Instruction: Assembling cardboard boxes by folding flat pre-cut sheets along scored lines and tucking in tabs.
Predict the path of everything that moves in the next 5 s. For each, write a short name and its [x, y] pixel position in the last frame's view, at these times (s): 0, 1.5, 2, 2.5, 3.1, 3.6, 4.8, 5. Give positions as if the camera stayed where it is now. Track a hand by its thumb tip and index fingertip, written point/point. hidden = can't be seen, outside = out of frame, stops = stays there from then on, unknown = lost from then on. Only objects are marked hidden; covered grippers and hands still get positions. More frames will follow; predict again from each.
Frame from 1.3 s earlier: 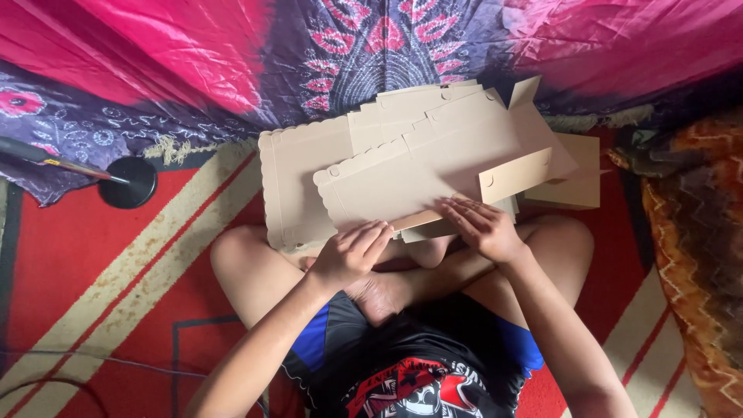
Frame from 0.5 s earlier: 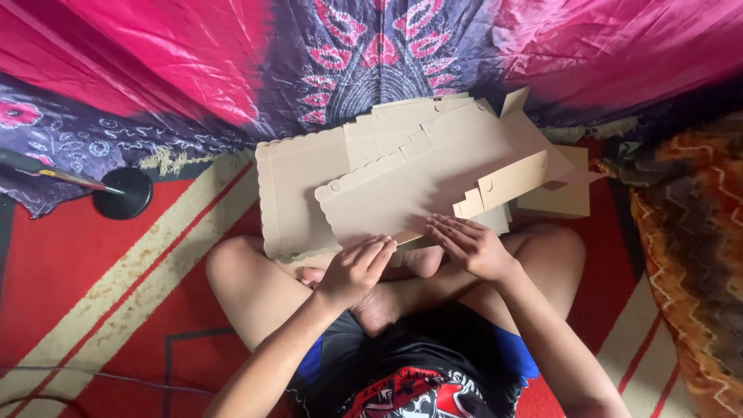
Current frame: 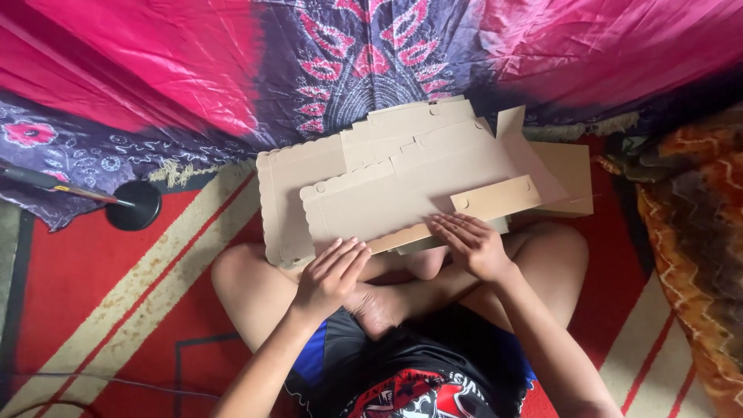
flat pre-cut cardboard box sheet: [430, 186] [391, 203] [382, 204] [360, 200] [350, 204] [399, 209] [444, 191] [437, 193]
left hand: [357, 260]/[369, 251] [346, 251]/[364, 241] [329, 241]/[342, 245] [337, 235]/[332, 218] [414, 274]/[422, 269] [424, 300]/[432, 291] [378, 212]/[384, 213] [381, 193]/[390, 191]
right hand: [448, 236]/[433, 226] [467, 242]/[449, 231] [505, 230]/[497, 219] [462, 238]/[459, 229] [447, 286]/[438, 281] [444, 330]/[436, 318] [486, 254]/[510, 222] [477, 261]/[475, 246]

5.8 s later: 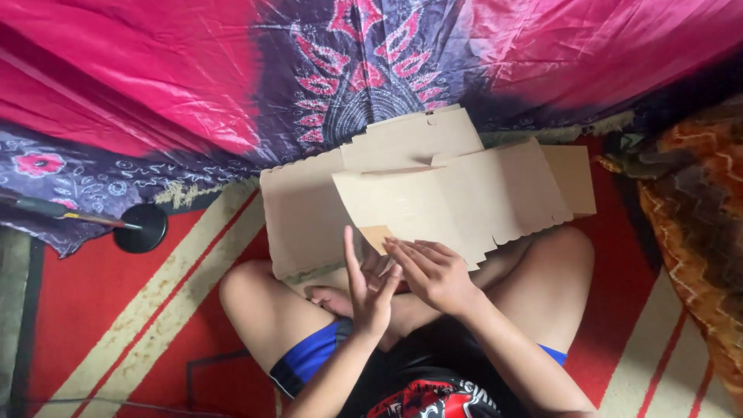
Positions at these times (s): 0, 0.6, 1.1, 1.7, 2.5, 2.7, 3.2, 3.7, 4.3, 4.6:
flat pre-cut cardboard box sheet: [455, 203] [450, 195] [451, 194] [449, 200] [445, 188] stops
left hand: [400, 266]/[344, 227] [373, 245]/[360, 230] [381, 247]/[356, 215] [384, 282]/[376, 259] [402, 197]/[392, 167] [401, 198]/[386, 167] [379, 216]/[358, 186] [385, 218]/[374, 188] [385, 217]/[373, 188] [378, 234]/[374, 206]
right hand: [401, 263]/[388, 247] [429, 248]/[419, 229] [440, 251]/[430, 223] [426, 272]/[425, 240] [404, 193]/[406, 159] [407, 187]/[412, 156] [418, 216]/[426, 180] [391, 234]/[400, 192] [436, 265]/[425, 226] [452, 258]/[437, 224]

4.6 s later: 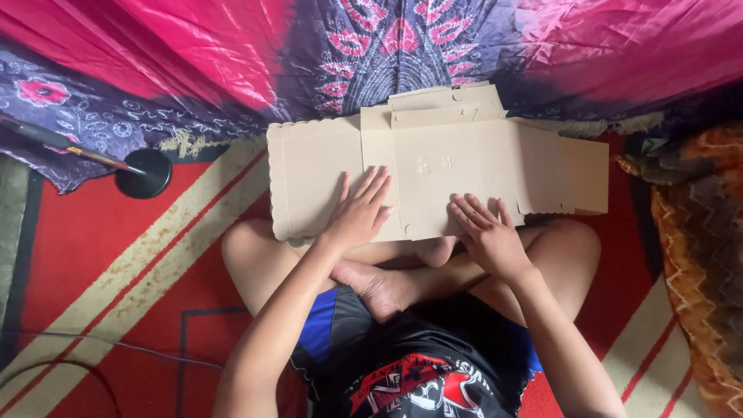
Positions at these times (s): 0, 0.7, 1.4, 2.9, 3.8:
flat pre-cut cardboard box sheet: [464, 171] [456, 172] [451, 170] [452, 169] [447, 164]
left hand: [391, 209]/[390, 180] [375, 203]/[364, 177] [373, 209]/[364, 177] [367, 210]/[359, 172] [367, 223]/[371, 195]
right hand: [461, 242]/[452, 206] [403, 255]/[403, 211] [394, 237]/[388, 209] [393, 230]/[385, 205] [393, 213]/[386, 190]

